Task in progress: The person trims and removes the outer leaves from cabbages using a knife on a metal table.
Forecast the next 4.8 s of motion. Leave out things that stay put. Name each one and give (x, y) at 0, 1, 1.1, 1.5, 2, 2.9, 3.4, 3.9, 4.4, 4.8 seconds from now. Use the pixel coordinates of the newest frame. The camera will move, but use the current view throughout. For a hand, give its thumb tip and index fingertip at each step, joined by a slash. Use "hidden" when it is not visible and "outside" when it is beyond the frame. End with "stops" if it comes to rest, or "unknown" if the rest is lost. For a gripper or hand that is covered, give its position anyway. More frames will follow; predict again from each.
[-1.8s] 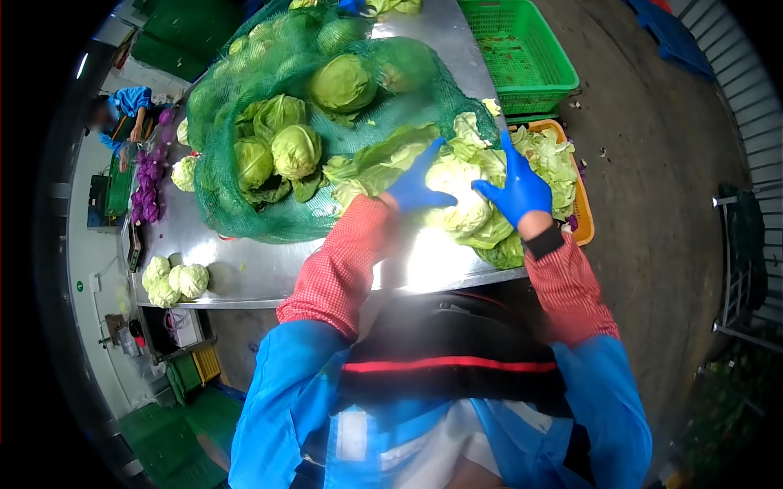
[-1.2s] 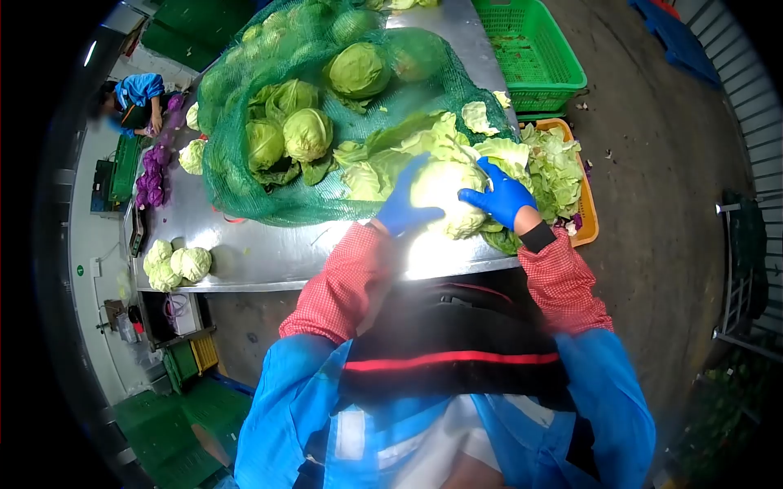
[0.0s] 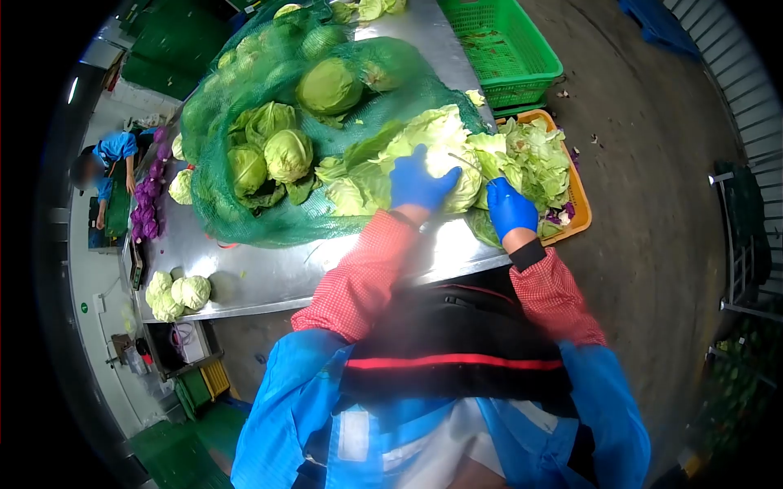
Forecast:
large green cabbage: (450, 178) (450, 214) (441, 213) (439, 208) (439, 193) (438, 197) (430, 204) (430, 217) (431, 213) (437, 209)
knife: (466, 163) (496, 152) (499, 151) (477, 204) (489, 186) (506, 158) hidden hidden hidden (463, 170)
left hand: (456, 173)/(419, 147) (451, 237)/(430, 184) (442, 235)/(414, 186) (441, 198)/(412, 170) (422, 208)/(396, 194) (436, 217)/(412, 159) (443, 220)/(408, 170) (445, 241)/(409, 176) (440, 241)/(402, 196) (450, 224)/(408, 187)
right hand: (493, 189)/(497, 190) (489, 161)/(500, 153) (484, 166)/(504, 153) (458, 218)/(477, 182) (457, 203)/(479, 179) (501, 188)/(507, 177) (432, 195)/(444, 160) (431, 209)/(433, 168) (465, 174)/(470, 166) (446, 180)/(458, 176)

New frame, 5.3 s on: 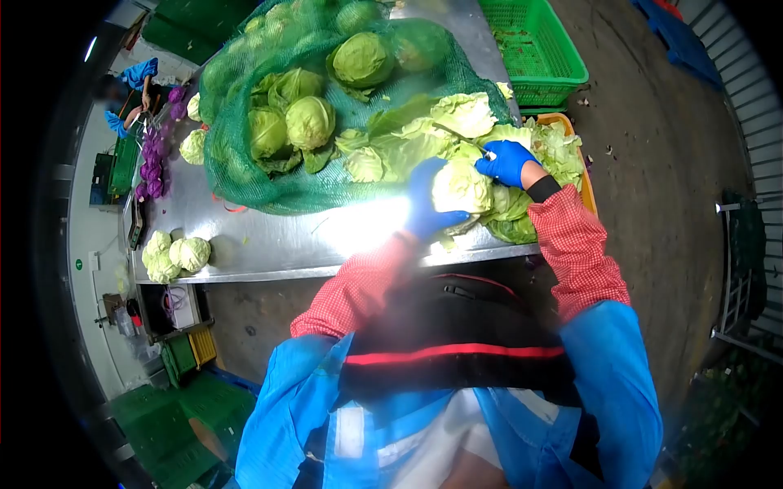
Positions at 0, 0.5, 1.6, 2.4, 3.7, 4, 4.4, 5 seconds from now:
large green cabbage: (461, 191) (451, 189) (468, 178) (517, 177) (494, 183) (486, 173) (465, 158) (453, 162)
knife: (485, 152) (512, 146) hidden (528, 180) (537, 189) (553, 192) (540, 157) (563, 134)
left hand: (467, 217)/(440, 162) (454, 182)/(435, 147) (459, 195)/(444, 141) (533, 195)/(506, 152) (503, 204)/(479, 149) (483, 178)/(469, 141) (438, 155)/(444, 144) (403, 151)/(443, 146)
right hand: (478, 165)/(486, 159) (500, 165)/(516, 157) (492, 180)/(506, 140) (543, 214)/(545, 216) (526, 211)/(542, 188) (540, 197)/(551, 187) (527, 190)/(534, 178) (540, 157)/(554, 150)

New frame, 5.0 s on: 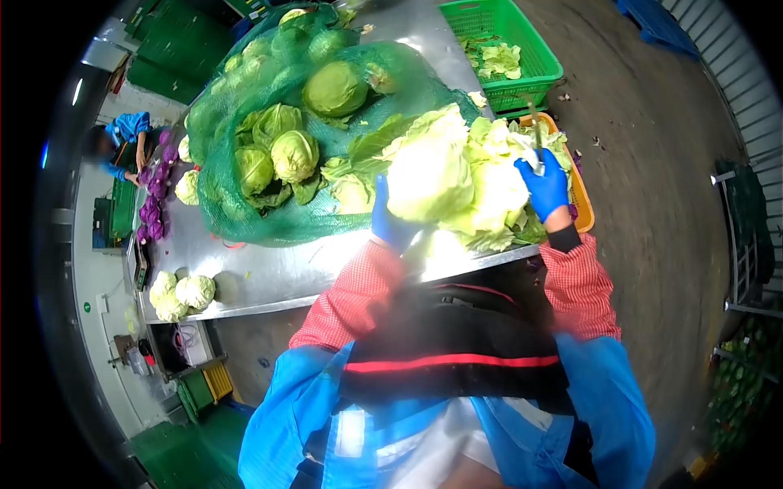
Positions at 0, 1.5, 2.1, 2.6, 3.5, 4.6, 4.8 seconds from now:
large green cabbage: (429, 178) (415, 193) (399, 203) (410, 186) (238, 256) (190, 184) (190, 184)
knife: (536, 134) (458, 146) (450, 188) (460, 220) (306, 181) (354, 194) hidden
left hand: (380, 175)/(419, 164) (358, 188)/(416, 179) (347, 205)/(394, 194) (335, 207)/(347, 173) (198, 287)/(216, 261) (193, 233)/(191, 240) (203, 207)/(190, 199)
right hand: (515, 161)/(529, 152) (462, 189)/(467, 155) (439, 183)/(436, 173) (442, 178)/(430, 175) (314, 209)/(314, 197) (364, 206)/(364, 195) (407, 200)/(411, 181)

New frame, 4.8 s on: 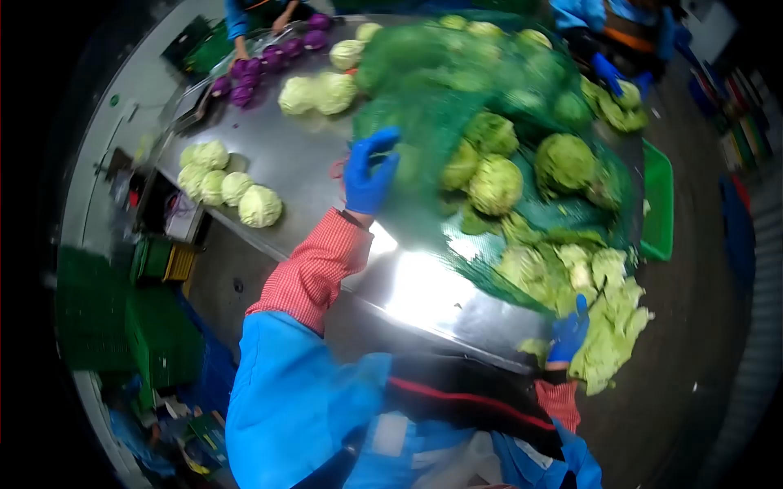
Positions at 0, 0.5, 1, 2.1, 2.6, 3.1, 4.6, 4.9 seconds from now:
green cabbage: (495, 185) (501, 180) (525, 229) (578, 300) (535, 306) (561, 336) (559, 340) (566, 331)
knife: hidden hidden hidden (588, 297) (590, 307) (592, 319) (621, 325) (623, 329)
left hand: (395, 159)/(384, 134) (525, 204)/(526, 168) (549, 225)/(531, 202) (593, 327)/(592, 283) (544, 318)/(537, 281) (576, 346)/(578, 307) (568, 354)/(570, 318) (578, 342)/(564, 329)
right hand: (571, 313)/(579, 299) (617, 318)/(625, 311) (595, 319)/(607, 295) (590, 321)/(588, 317) (577, 337)/(577, 324) (585, 346)/(592, 328) (610, 340)/(613, 338) (606, 347)/(628, 331)

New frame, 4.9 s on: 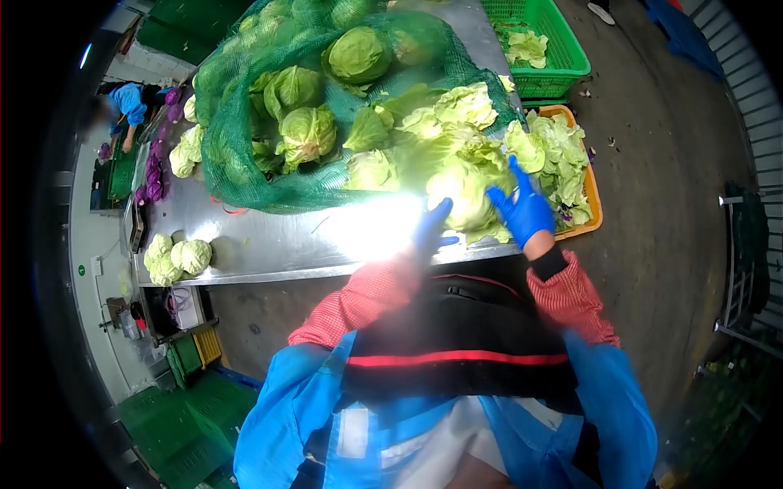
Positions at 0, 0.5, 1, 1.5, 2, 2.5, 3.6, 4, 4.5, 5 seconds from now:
green cabbage: (460, 198) (498, 179) (510, 184) (478, 187) (487, 182) (492, 180) (494, 163) (498, 166) (477, 186) (463, 169)
knife: (531, 161) (523, 165) (539, 157) (537, 149) (533, 166) (529, 180) (511, 169) (516, 160) (521, 150) (532, 161)
left hand: (451, 203)/(443, 197) (501, 207)/(495, 146) (523, 215)/(496, 156) (491, 220)/(459, 164) (500, 214)/(467, 158) (502, 192)/(469, 149) (509, 178)/(476, 136) (511, 183)/(477, 137) (486, 210)/(460, 157) (455, 173)/(449, 150)
right hand: (490, 190)/(520, 158) (523, 188)/(528, 170) (544, 189)/(550, 190) (523, 170)/(540, 165) (517, 195)/(533, 184) (526, 205)/(534, 199) (529, 196)/(531, 200) (541, 159)/(549, 162) (501, 167)/(526, 154) (522, 191)/(535, 185)

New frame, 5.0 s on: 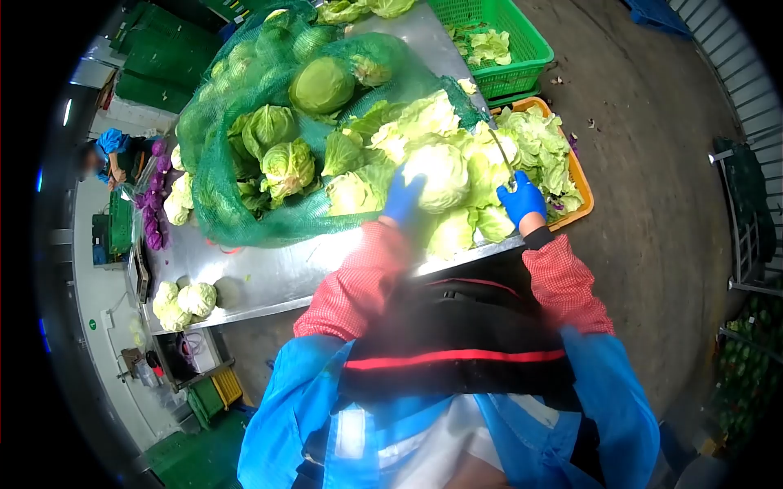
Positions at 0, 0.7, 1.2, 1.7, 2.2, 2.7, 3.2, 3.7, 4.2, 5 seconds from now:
green cabbage: (436, 177) (423, 188) (452, 175) (457, 179) (444, 188) (418, 168) (412, 164) (419, 170) (410, 176) (413, 165)
knife: (503, 156) (481, 164) (464, 170) (469, 163) (474, 156) (506, 141) (494, 144) (479, 148) (490, 140) (443, 126)
left hand: (427, 182)/(419, 161) (440, 200)/(399, 165) (471, 191)/(428, 144) (471, 200)/(438, 147) (460, 212)/(424, 156) (409, 181)/(391, 146) (403, 172)/(390, 147) (388, 167)/(416, 153) (372, 174)/(412, 160) (363, 167)/(421, 165)
right hand: (498, 188)/(511, 179) (455, 198)/(455, 177) (498, 191)/(496, 189) (473, 160)/(485, 146) (470, 189)/(483, 172) (496, 169)/(503, 164) (465, 168)/(479, 149) (460, 173)/(467, 155) (474, 170)/(480, 166) (437, 189)/(454, 133)

